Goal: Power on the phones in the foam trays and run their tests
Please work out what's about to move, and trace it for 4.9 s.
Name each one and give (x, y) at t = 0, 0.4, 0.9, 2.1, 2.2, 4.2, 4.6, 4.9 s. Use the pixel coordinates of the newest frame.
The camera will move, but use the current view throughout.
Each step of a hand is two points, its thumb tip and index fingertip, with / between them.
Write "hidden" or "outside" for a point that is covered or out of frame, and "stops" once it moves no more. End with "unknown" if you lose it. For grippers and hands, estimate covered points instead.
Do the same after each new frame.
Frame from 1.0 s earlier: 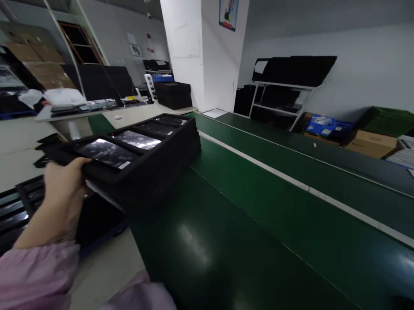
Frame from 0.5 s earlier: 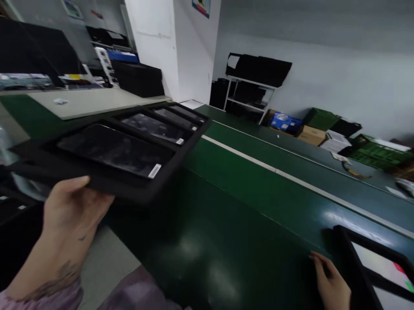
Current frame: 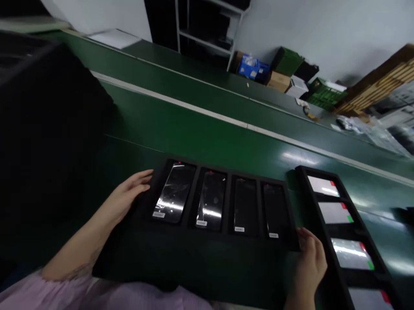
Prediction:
black foam tray of four phones: (223, 205) (221, 194) (221, 194) (221, 194) (221, 194) (223, 186) (222, 183) (220, 181)
left hand: (157, 175)/(152, 169) (189, 180)/(184, 155) (189, 170)/(184, 150) (198, 170)/(187, 152) (211, 177)/(204, 158) (174, 161)/(162, 143) (166, 165)/(164, 146) (166, 167)/(163, 146)
right hand: (308, 233)/(300, 229) (208, 195)/(219, 185) (211, 182)/(219, 176) (276, 199)/(276, 202) (277, 199)/(276, 202) (236, 201)/(234, 198) (209, 201)/(208, 195) (209, 196)/(211, 186)

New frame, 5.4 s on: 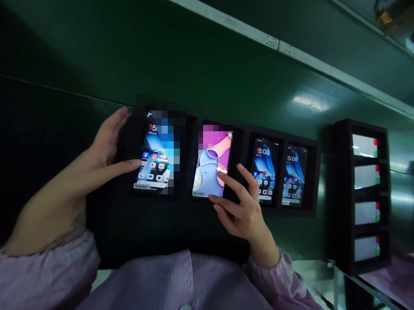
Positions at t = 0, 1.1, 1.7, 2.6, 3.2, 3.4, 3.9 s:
left hand: (142, 171)/(122, 106) (156, 189)/(134, 123) (160, 179)/(127, 111) (171, 163)/(131, 108) (173, 159)/(118, 112) (165, 157)/(117, 115) (160, 159)/(122, 113)
right hand: (217, 200)/(210, 198) (229, 192)/(218, 186) (221, 187)/(220, 175) (212, 186)/(213, 171) (218, 184)/(221, 170) (212, 187)/(216, 171) (213, 186)/(216, 170)

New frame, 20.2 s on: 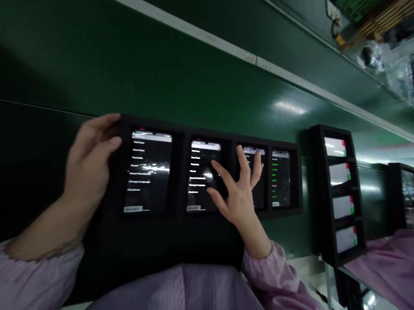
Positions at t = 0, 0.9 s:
left hand: (130, 141)/(120, 115) (140, 151)/(119, 111)
right hand: (206, 184)/(212, 164) (221, 184)/(210, 184)

